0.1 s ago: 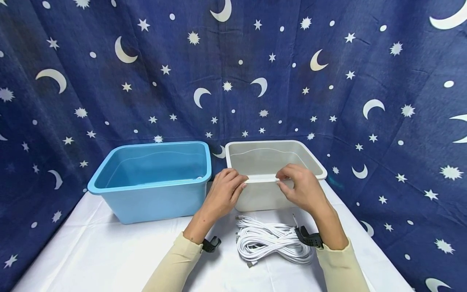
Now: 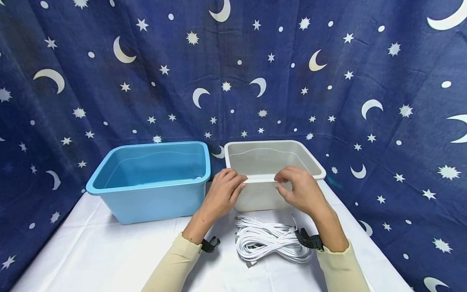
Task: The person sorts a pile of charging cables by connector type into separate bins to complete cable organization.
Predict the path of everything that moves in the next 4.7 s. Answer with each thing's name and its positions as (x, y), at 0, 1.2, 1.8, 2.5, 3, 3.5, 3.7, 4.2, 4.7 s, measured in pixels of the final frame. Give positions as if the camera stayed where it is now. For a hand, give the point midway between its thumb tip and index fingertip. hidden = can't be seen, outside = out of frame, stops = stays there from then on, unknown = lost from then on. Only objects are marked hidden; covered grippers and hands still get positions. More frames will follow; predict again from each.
coiled white charging cable: (271, 242) (271, 242) (265, 241) (264, 241) (263, 235) (263, 228) (264, 222) (266, 210) (271, 192)
right hand: (279, 184) (276, 239) (276, 246) (274, 242) (274, 234) (273, 227) (274, 220) (275, 205) (277, 188)

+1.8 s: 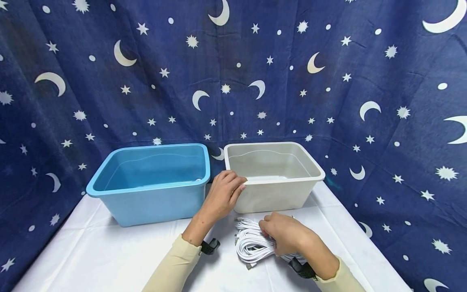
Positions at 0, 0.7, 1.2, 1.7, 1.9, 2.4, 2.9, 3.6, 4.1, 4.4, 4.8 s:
coiled white charging cable: (264, 243) (263, 242) (262, 236) (262, 229) (263, 223) (265, 211) (269, 193) (276, 171) (278, 170) (278, 170) hidden
right hand: (276, 247) (274, 243) (273, 236) (273, 228) (274, 221) (274, 206) (276, 189) (282, 169) stops

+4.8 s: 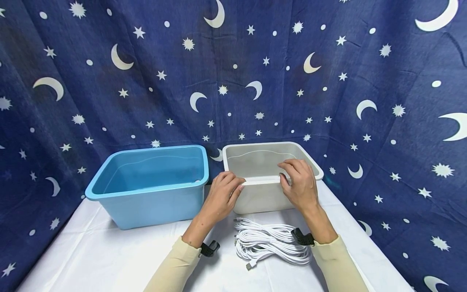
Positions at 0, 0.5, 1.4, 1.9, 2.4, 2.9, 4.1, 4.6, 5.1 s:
coiled white charging cable: (267, 228) (267, 228) (267, 228) (267, 228) (267, 228) (267, 228) (262, 225) (263, 219) (267, 214)
right hand: (282, 169) (281, 176) (273, 197) (269, 206) (266, 219) (266, 230) (265, 230) (268, 220) (274, 213)

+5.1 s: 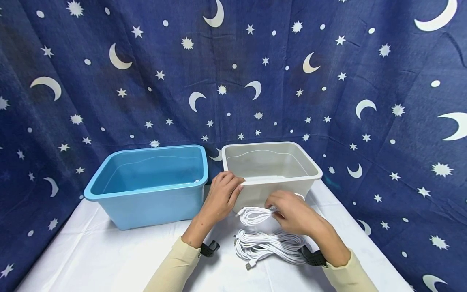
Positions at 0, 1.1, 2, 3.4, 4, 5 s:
coiled white charging cable: (267, 214) (273, 188) (278, 166) hidden hidden hidden
right hand: (273, 213) (279, 187) (284, 168) (274, 187) (272, 200) (272, 232)

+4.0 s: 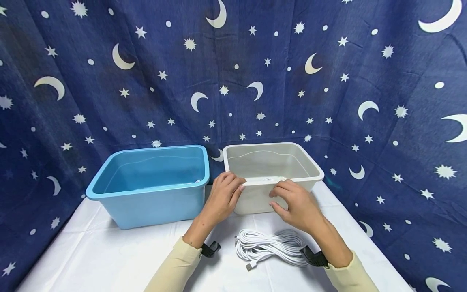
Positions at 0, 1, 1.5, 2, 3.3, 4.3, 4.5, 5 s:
coiled white charging cable: (271, 239) (271, 239) (271, 239) (267, 240) (266, 233) (270, 211) (269, 206) (268, 198)
right hand: (273, 201) (273, 233) (274, 241) (276, 245) (278, 233) (277, 209) (276, 205) (274, 196)

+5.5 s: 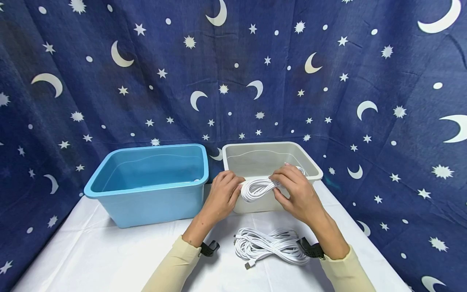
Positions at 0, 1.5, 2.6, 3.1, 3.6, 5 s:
coiled white charging cable: (270, 185) (263, 178) hidden hidden hidden hidden
right hand: (275, 185) (278, 172) (276, 199) (271, 223) (270, 247) (273, 248)

